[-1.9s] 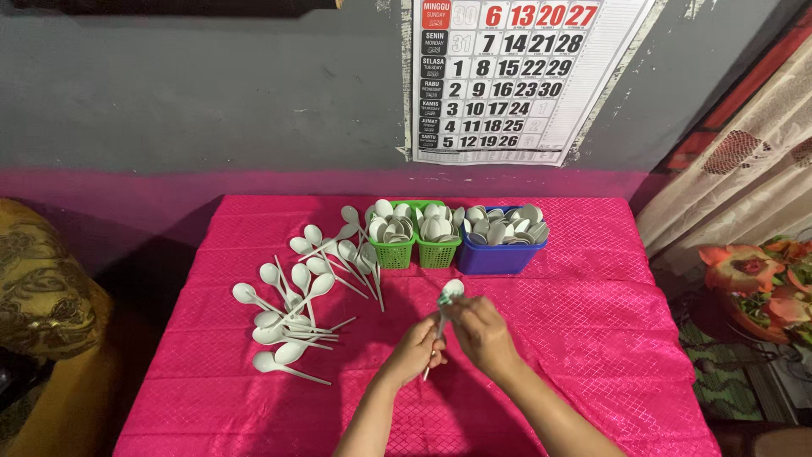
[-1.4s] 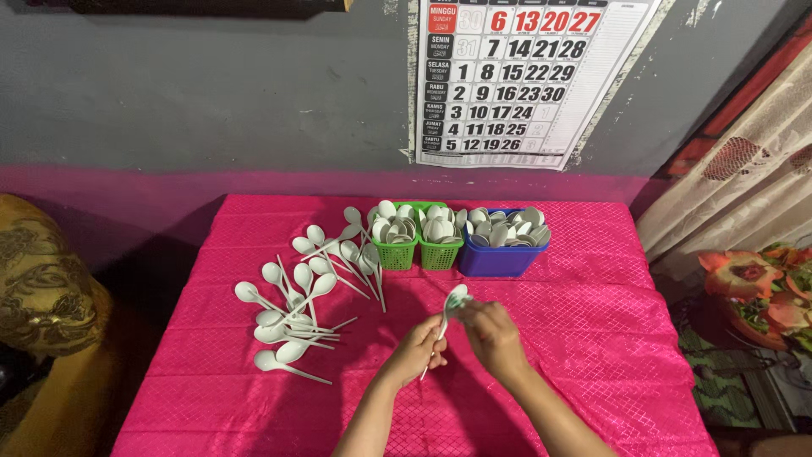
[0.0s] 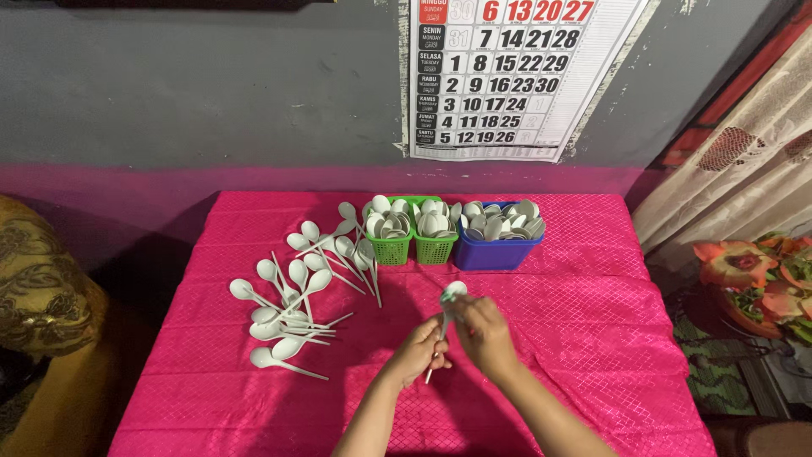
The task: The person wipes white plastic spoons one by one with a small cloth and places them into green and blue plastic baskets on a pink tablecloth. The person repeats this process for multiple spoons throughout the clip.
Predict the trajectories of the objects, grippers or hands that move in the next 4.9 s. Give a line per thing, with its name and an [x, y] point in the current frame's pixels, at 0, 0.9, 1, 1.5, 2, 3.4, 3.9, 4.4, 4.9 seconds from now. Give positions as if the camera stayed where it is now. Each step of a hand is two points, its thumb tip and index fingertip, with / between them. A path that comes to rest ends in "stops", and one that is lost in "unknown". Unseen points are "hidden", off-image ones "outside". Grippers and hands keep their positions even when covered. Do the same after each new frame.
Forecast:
small green checked cloth: [450, 301] [452, 303] [465, 290] [456, 296] [450, 306] [525, 271] [498, 251] [469, 282] [389, 334]
white plastic spoon: [444, 324] [439, 319] [446, 323] [447, 321] [446, 310] [520, 254] [500, 226] hidden hidden
left hand: [438, 329]/[454, 322] [438, 322]/[451, 309] [442, 327]/[455, 315] [443, 326]/[454, 311] [443, 320]/[447, 305] [474, 264]/[480, 240] [469, 267]/[480, 232] [453, 283]/[455, 251] [357, 338]/[346, 323]
right hand: [462, 320]/[454, 305] [459, 316]/[457, 307] [468, 308]/[465, 297] [465, 314]/[459, 299] [464, 324]/[455, 312] [534, 258]/[529, 250] [496, 243]/[512, 213] [471, 272]/[483, 237] [396, 342]/[387, 320]

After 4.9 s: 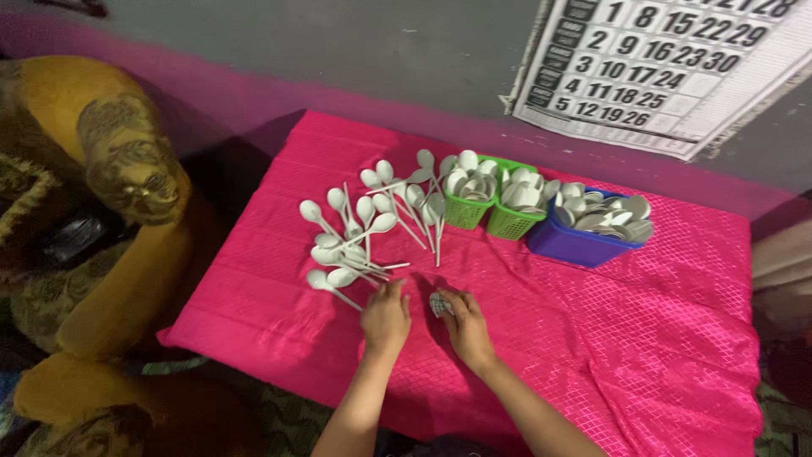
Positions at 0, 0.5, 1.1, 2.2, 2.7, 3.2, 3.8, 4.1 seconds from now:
small green checked cloth: [440, 303] [421, 302] [459, 293] [460, 300] [458, 281] [463, 281] [491, 283] [488, 292]
white plastic spoon: hidden hidden hidden [408, 270] [417, 273] [452, 280] [468, 293] [459, 277]
white plastic spoon: [358, 272] [363, 270] [405, 289] hidden [387, 293] stops
left hand: [407, 297]/[400, 279] [373, 285]/[372, 260] [434, 302]/[441, 291] [418, 292]/[399, 275] [417, 279]/[410, 275] [448, 296]/[450, 290] [461, 301]/[464, 296] [456, 284]/[464, 279]
right hand: [445, 313]/[442, 289] [425, 315]/[416, 296] [461, 300]/[466, 286] [458, 303]/[463, 289] [457, 284]/[470, 268] [470, 298]/[462, 283] [494, 302]/[488, 290] [487, 313]/[481, 301]

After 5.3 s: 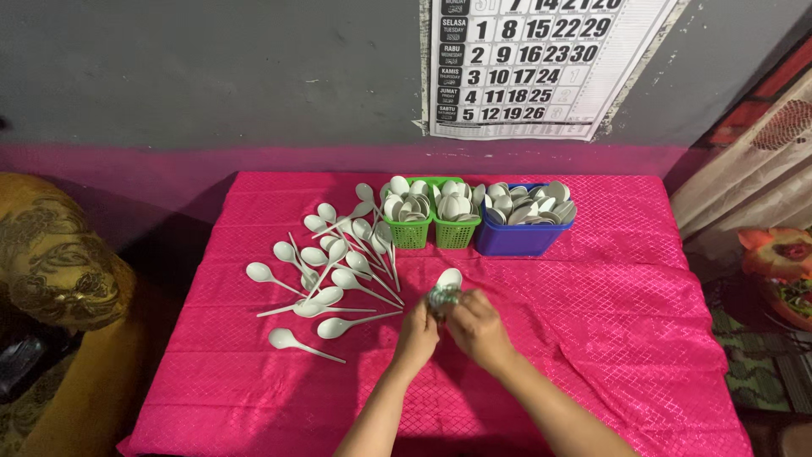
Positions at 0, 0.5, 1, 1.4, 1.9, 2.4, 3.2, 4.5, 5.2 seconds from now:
small green checked cloth: [443, 298] [465, 288] [489, 278] [484, 281] [471, 292] [486, 273] [480, 292] [478, 270] [495, 279]
white plastic spoon: [439, 297] [450, 297] [472, 303] [469, 303] [462, 292] [464, 296] [445, 285] [466, 291] [452, 283]
left hand: [434, 302]/[440, 294] [444, 303]/[451, 303] [465, 306]/[471, 303] [463, 304]/[471, 302] [457, 296]/[466, 293] [459, 297]/[469, 291] [442, 284]/[451, 280] [463, 301]/[463, 296] [455, 293]/[453, 290]
right hand: [453, 315]/[446, 304] [466, 298]/[462, 293] [491, 297]/[488, 289] [489, 300]/[486, 295] [482, 302]/[477, 293] [488, 290]/[484, 281] [481, 297]/[484, 281] [485, 292]/[477, 272] [498, 295]/[494, 281]

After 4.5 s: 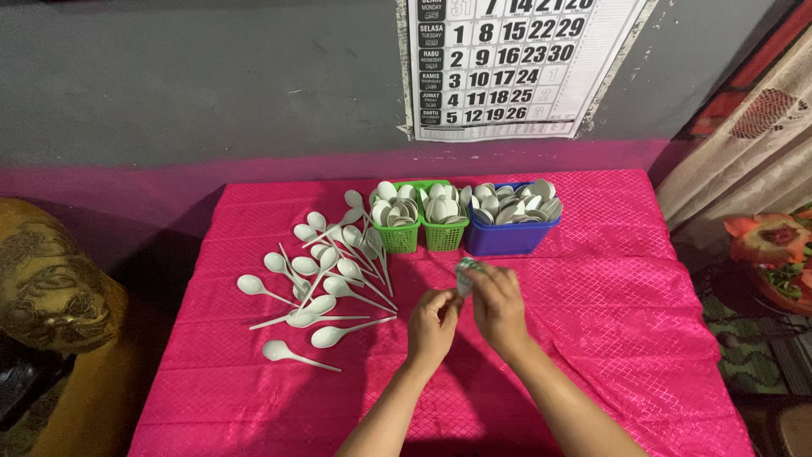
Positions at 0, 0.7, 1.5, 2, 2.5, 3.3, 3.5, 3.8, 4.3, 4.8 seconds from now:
small green checked cloth: [469, 269] [487, 277] [490, 270] [464, 257] [458, 248] [416, 314] [414, 318] [415, 316] [419, 316] [437, 291]
white plastic spoon: [459, 291] [446, 284] [454, 278] [431, 211] [451, 206] hidden hidden hidden hidden hidden
white plastic spoon: [364, 281] [364, 281] [364, 281] [364, 281] [364, 281] [364, 281] [366, 279] [374, 282] [390, 288] [439, 295]
left hand: [457, 301]/[457, 296] [448, 293]/[447, 291] [456, 293]/[452, 276] [442, 215]/[437, 207] [444, 221]/[433, 194] [379, 299]/[368, 291] [386, 288]/[371, 286] [376, 290]/[358, 284] [393, 300]/[392, 298] [432, 313]/[433, 305]
right hand: [478, 291]/[468, 272] [492, 294]/[486, 280] [498, 284]/[489, 269] [473, 270]/[468, 243] [461, 255]/[468, 216] [423, 322]/[417, 301] [421, 325]/[414, 306] [422, 325]/[416, 307] [424, 324]/[418, 305] [449, 305]/[433, 292]

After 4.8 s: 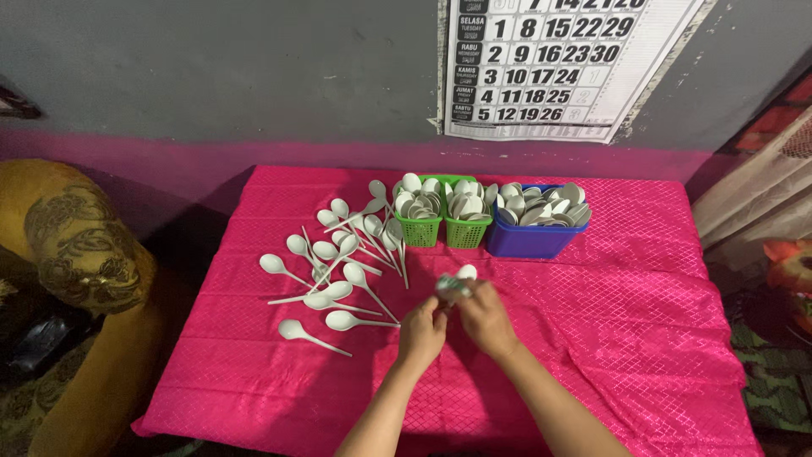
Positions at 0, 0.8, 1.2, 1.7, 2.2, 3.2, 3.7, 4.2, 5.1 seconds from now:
small green checked cloth: [452, 288] [463, 295] [468, 294] [474, 274] [461, 285] [483, 271] [455, 290] [455, 291] [467, 269]
left hand: [445, 309]/[445, 302] [447, 309]/[449, 296] [444, 303]/[447, 294] [453, 312]/[463, 296] [444, 306]/[455, 289] [449, 303]/[457, 286] [446, 303]/[454, 299] [445, 309]/[449, 289] [446, 307]/[449, 292]
right hand: [462, 303]/[447, 289] [473, 306]/[460, 294] [473, 311]/[466, 300] [475, 291]/[473, 280] [468, 296]/[461, 283] [487, 285]/[483, 273] [466, 307]/[454, 296] [466, 308]/[456, 297] [476, 284]/[465, 271]

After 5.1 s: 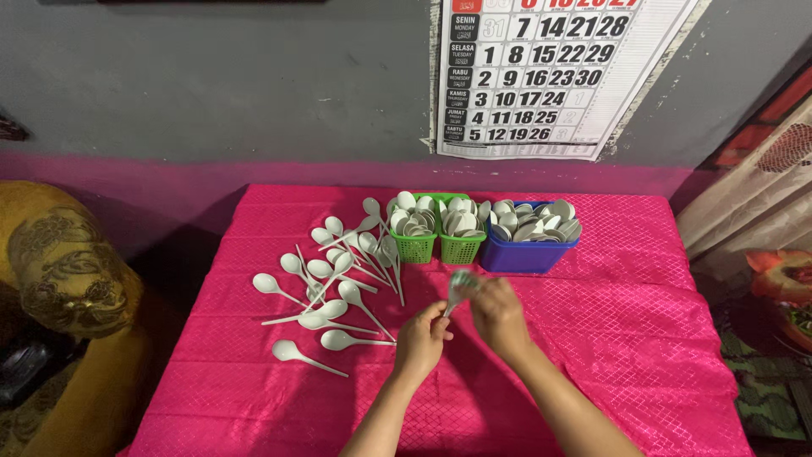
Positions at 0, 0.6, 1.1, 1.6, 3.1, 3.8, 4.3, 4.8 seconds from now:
small green checked cloth: [464, 284] [443, 305] [437, 302] [443, 309] [443, 316] [447, 314] [447, 315] [454, 318]
white plastic spoon: [450, 303] [442, 297] [426, 293] [429, 293] [387, 238] hidden hidden hidden
white plastic spoon: [388, 270] [388, 270] [388, 270] [388, 270] hidden [389, 268] [384, 280] [413, 324]
left hand: [444, 322]/[446, 307] [437, 310]/[443, 298] [430, 310]/[436, 299] [432, 304]/[437, 306] [398, 235]/[383, 229] [411, 284]/[394, 275] [402, 320]/[383, 289] [409, 355]/[404, 326]
right hand: [474, 299]/[463, 286] [452, 323]/[445, 310] [448, 323]/[439, 307] [447, 323]/[443, 308] [438, 323]/[440, 319] [441, 318]/[444, 314] [441, 318]/[444, 315] [451, 324]/[455, 309]

